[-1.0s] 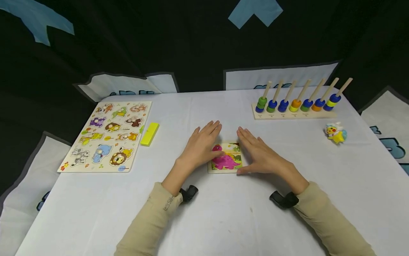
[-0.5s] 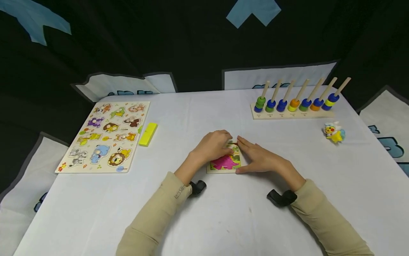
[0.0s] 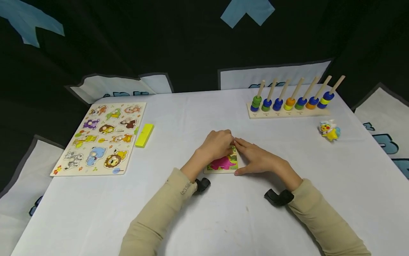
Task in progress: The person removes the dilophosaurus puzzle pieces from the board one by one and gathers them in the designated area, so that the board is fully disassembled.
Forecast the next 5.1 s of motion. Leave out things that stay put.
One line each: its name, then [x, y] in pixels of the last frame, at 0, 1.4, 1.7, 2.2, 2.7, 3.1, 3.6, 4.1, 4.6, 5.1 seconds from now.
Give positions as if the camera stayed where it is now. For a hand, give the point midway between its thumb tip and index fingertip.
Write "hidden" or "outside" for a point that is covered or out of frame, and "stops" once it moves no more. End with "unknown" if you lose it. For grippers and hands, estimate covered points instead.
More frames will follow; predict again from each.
jigsaw piece with green tree: [233, 147] [233, 146] [232, 146] [232, 146] [229, 140] [211, 137] [195, 139] [199, 149] stops
left hand: [227, 149] [227, 147] [227, 147] [227, 147] [228, 144] [209, 132] [192, 137] [195, 146] [198, 147] [195, 146]

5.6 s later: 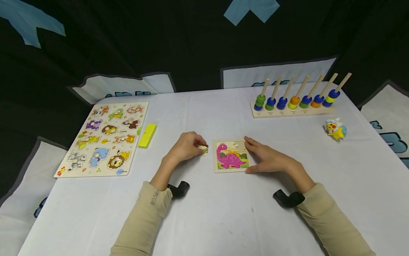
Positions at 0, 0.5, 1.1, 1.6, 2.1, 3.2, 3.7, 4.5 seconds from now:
left hand: [200, 149] [202, 149] [203, 148] [209, 139] [229, 138] [227, 146] [227, 144] [226, 141]

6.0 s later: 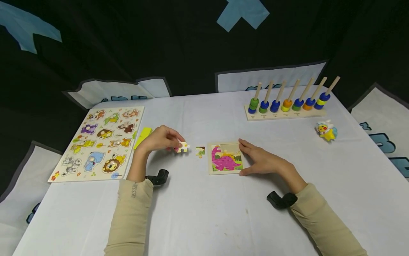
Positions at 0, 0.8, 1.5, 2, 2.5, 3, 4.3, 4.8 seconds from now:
left hand: [178, 144] [178, 151] [180, 152] [180, 150] [181, 151] [179, 147] [189, 144] [180, 154]

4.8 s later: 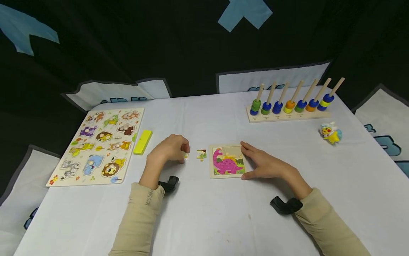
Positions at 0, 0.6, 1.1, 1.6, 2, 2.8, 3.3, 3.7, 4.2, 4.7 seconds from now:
pale jigsaw piece with pink tab: [186, 156] [186, 155] hidden hidden hidden hidden hidden [178, 156] stops
left hand: [181, 157] [181, 156] [201, 150] [213, 153] stops

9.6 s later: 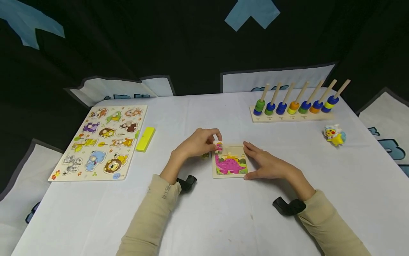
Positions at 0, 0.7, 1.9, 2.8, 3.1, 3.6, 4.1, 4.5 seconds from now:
jigsaw piece with pink dinosaur head: [218, 147] [188, 135] [168, 154] [168, 155] [169, 154] [168, 154] [167, 156] hidden
left hand: [214, 144] [185, 134] [166, 154] [166, 154] [166, 155] [165, 154] [178, 141] [207, 145]

